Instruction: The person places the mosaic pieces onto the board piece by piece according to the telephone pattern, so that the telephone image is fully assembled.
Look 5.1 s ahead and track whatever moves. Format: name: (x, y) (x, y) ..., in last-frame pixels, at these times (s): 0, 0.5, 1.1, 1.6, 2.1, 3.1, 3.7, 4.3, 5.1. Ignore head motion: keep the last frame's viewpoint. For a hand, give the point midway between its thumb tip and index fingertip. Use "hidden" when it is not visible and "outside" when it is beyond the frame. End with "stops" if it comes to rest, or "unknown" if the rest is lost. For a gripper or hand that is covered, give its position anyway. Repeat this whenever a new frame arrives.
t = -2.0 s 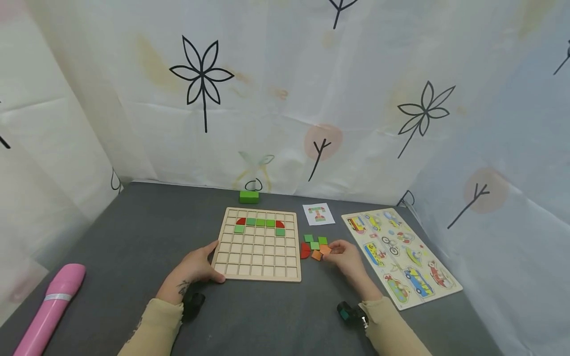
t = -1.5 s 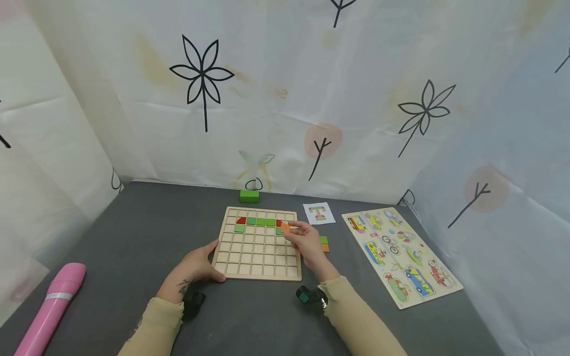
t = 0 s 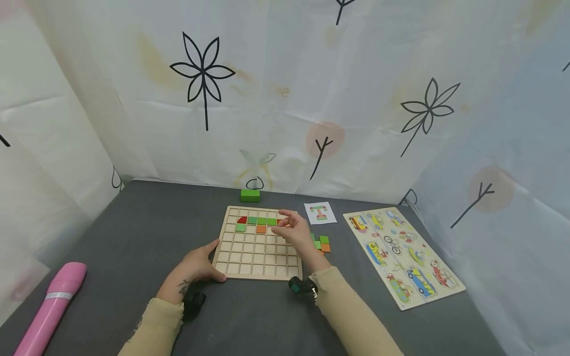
orange square tile: (318, 254) (318, 254) (318, 254) (319, 245) (279, 234) (261, 238) stops
right hand: (274, 221) (321, 245) (318, 260) (316, 250) (277, 236) (259, 236) (258, 238) (296, 227) (329, 250)

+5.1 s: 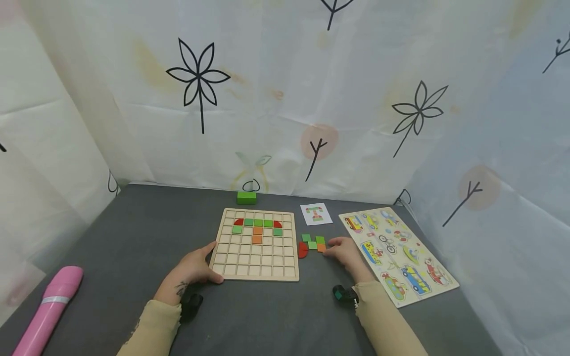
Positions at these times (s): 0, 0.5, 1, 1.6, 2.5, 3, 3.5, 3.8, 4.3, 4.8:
orange square tile: (322, 248) (321, 249) (320, 249) (280, 239) (258, 248) stops
right hand: (325, 250) (324, 253) (322, 254) (279, 242) (255, 249) (255, 250) (285, 234) (302, 242) (299, 247) (302, 248)

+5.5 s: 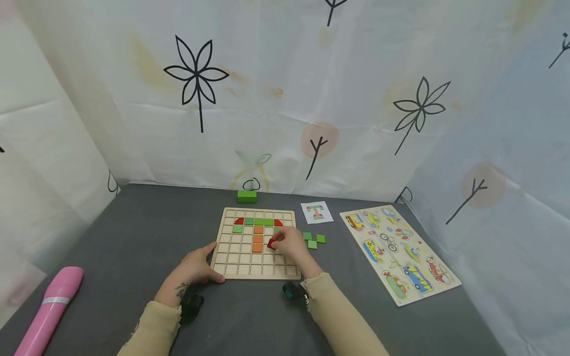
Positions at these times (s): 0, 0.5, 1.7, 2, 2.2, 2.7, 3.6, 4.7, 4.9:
red quarter-circle tile: (304, 254) (304, 254) (304, 254) (303, 255) (303, 254) (299, 239) (246, 247) stops
right hand: (271, 244) (265, 248) (300, 250) (300, 256) (301, 258) (299, 245) (244, 247) (257, 236) (281, 233)

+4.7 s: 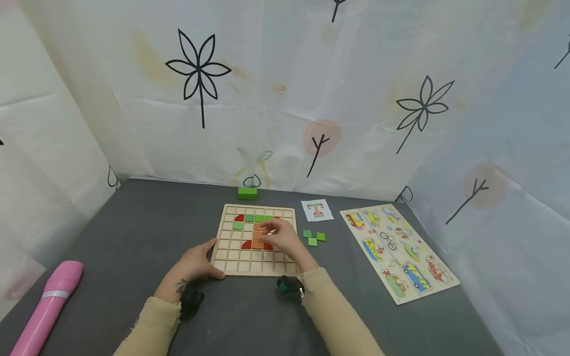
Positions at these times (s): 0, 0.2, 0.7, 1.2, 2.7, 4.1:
green square tile: (321, 236) (321, 236) (321, 236) (320, 237) (269, 255) (268, 255)
right hand: (258, 233) (282, 230) (320, 235) (321, 239) (267, 257) (311, 246)

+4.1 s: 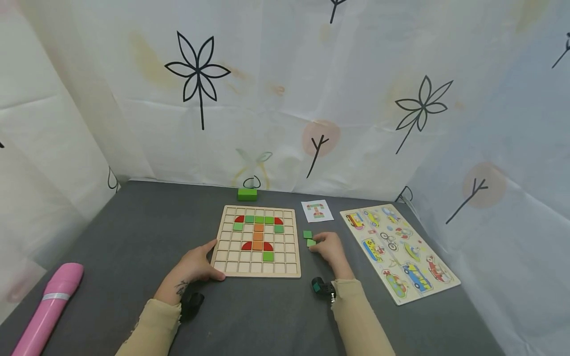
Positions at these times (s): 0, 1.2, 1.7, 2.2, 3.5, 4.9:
light green square tile: (311, 242) (264, 248) (258, 254) (257, 256) (257, 256) hidden
green square tile: (307, 234) (307, 234) (307, 234) (307, 234) (306, 234) (247, 255)
right hand: (311, 246) (260, 251) (252, 255) (262, 237) (307, 237) (245, 257)

